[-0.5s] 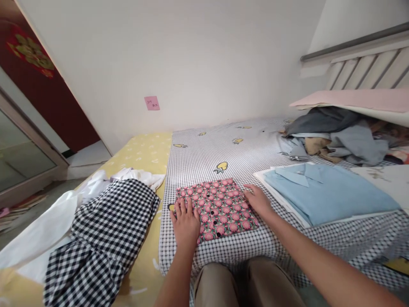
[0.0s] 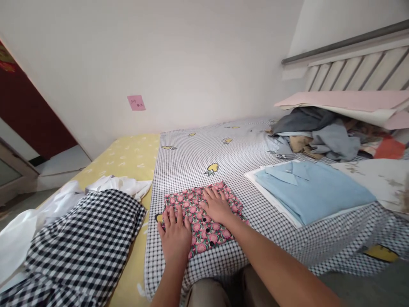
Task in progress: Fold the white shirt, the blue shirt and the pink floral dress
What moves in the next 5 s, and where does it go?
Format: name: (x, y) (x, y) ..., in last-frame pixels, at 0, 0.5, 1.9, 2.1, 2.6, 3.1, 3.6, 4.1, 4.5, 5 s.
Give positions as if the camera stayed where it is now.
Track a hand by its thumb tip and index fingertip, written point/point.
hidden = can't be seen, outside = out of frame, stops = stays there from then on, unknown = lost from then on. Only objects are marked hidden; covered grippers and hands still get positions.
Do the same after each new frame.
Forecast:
left hand: (185, 219)/(180, 207) (184, 219)/(179, 207) (184, 219)/(178, 207) (184, 218)/(178, 207) (183, 222)/(178, 209) (173, 232)/(171, 221) (202, 221)/(204, 207) (201, 221)/(198, 208) (200, 221)/(195, 207) (191, 228)/(195, 207)
right hand: (200, 202)/(204, 191) (205, 193)/(215, 184) (209, 222)/(207, 208) (220, 216)/(218, 204) (221, 215)/(219, 204) (221, 214)/(219, 204) (219, 215)/(218, 203) (222, 214)/(218, 205) (247, 205)/(242, 199) (253, 204)/(249, 202)

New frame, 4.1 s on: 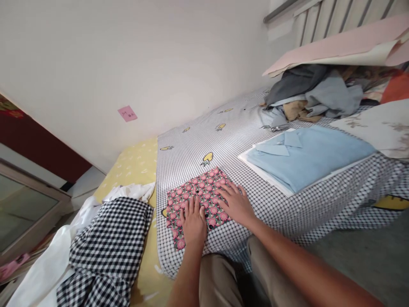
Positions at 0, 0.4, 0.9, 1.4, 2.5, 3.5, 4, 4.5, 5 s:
left hand: (201, 208)/(198, 198) (200, 209)/(195, 198) (193, 216)/(194, 198) stops
right hand: (219, 199)/(215, 191) (238, 186)/(235, 182) (242, 184)/(240, 183) (244, 184)/(241, 182) (244, 183)/(241, 182) (245, 187)/(242, 185) (245, 190)/(243, 187) stops

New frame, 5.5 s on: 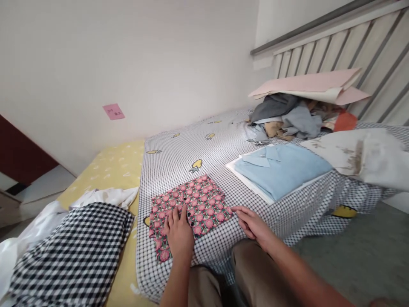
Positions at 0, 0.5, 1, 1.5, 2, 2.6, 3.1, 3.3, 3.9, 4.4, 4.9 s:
left hand: (180, 222)/(183, 206) (181, 222)/(184, 207) (183, 222)/(185, 207) (183, 224)/(184, 207) (183, 225)/(184, 208) (175, 228)/(173, 214) (164, 235)/(159, 223) stops
right hand: (233, 210)/(229, 212) (222, 208)/(228, 216) (217, 202)/(213, 196) (205, 204)/(202, 194) stops

